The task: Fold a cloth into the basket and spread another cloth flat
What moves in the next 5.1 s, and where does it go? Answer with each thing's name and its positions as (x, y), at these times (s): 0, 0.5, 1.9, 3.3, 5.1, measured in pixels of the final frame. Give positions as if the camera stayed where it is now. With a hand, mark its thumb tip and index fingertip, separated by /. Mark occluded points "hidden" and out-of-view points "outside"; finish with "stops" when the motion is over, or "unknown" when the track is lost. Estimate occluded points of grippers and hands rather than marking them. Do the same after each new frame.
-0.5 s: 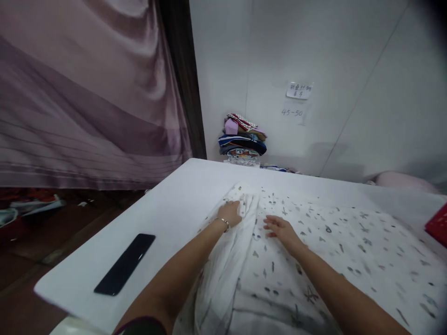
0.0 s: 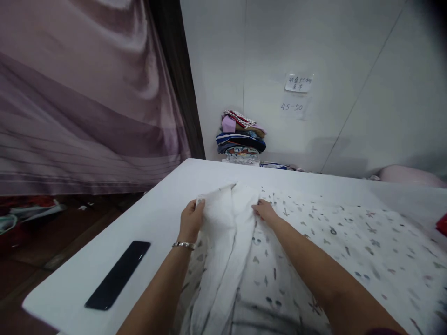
white patterned cloth: (307, 256) (318, 270) (349, 288) (365, 316) (272, 276)
left hand: (205, 201)/(206, 203) (245, 252)/(240, 234) (237, 228)/(235, 223) (259, 281)/(265, 271) unknown
right hand: (253, 206)/(254, 203) (248, 276)/(243, 262) (287, 311)/(283, 306) (271, 284)/(271, 277) (298, 252)/(293, 237)

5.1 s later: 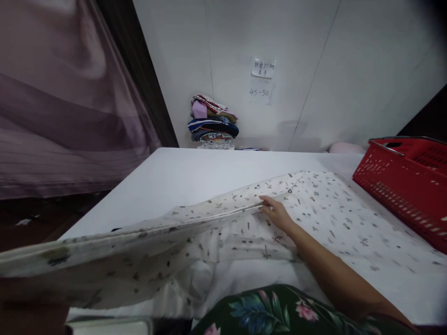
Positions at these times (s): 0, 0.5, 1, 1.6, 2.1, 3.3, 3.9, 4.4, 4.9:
white patterned cloth: (244, 228) (241, 228) (242, 234) (273, 249) (266, 230) (274, 228) (267, 227) (281, 233) (268, 228)
right hand: (262, 207)/(259, 198) (270, 201)/(265, 199) (246, 197)/(241, 198) (250, 226)/(241, 212) (315, 225)/(308, 225) (339, 222)/(332, 220) (333, 227)/(327, 222) (353, 215)/(346, 211) (347, 191)/(337, 183)

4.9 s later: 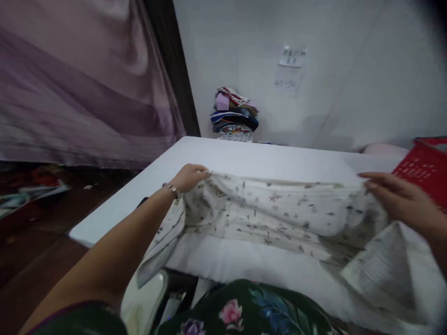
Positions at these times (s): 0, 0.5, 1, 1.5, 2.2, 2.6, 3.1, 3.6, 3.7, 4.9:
white patterned cloth: (272, 212) (276, 222) (285, 220) (276, 211) (251, 215) (250, 215) (280, 216) (286, 215) (286, 215) (274, 215)
left hand: (212, 173)/(209, 175) (265, 194)/(270, 187) (297, 196)/(294, 201) (271, 226)/(278, 226) (265, 246)/(263, 250) (265, 246)/(264, 251) (275, 217)/(275, 222) (287, 186)/(278, 190) (286, 188)/(278, 191) (233, 165)/(229, 162)
right hand: (366, 187)/(357, 179) (313, 198)/(304, 196) (341, 221)/(327, 207) (392, 264)/(375, 255) (306, 205)/(305, 201) (308, 206)/(309, 203) (360, 172)/(364, 173) (400, 163)/(405, 163) (397, 166)/(400, 166) (396, 178)/(401, 178)

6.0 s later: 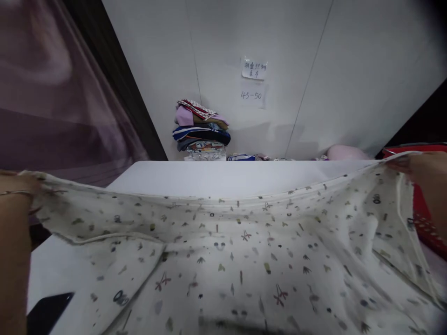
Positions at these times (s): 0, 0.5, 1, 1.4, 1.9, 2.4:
white patterned cloth: (241, 246) (235, 237) (237, 232) (242, 232) stops

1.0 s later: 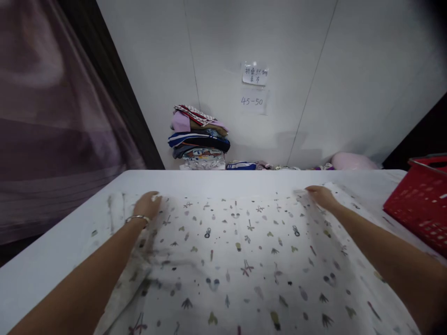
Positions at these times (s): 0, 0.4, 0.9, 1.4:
left hand: (164, 198)/(161, 198) (227, 203)/(231, 203) (232, 204)/(232, 203) (232, 194)/(230, 196)
right hand: (302, 194)/(301, 192) (278, 198)/(275, 200) (292, 201)/(289, 201) (288, 191)/(285, 188)

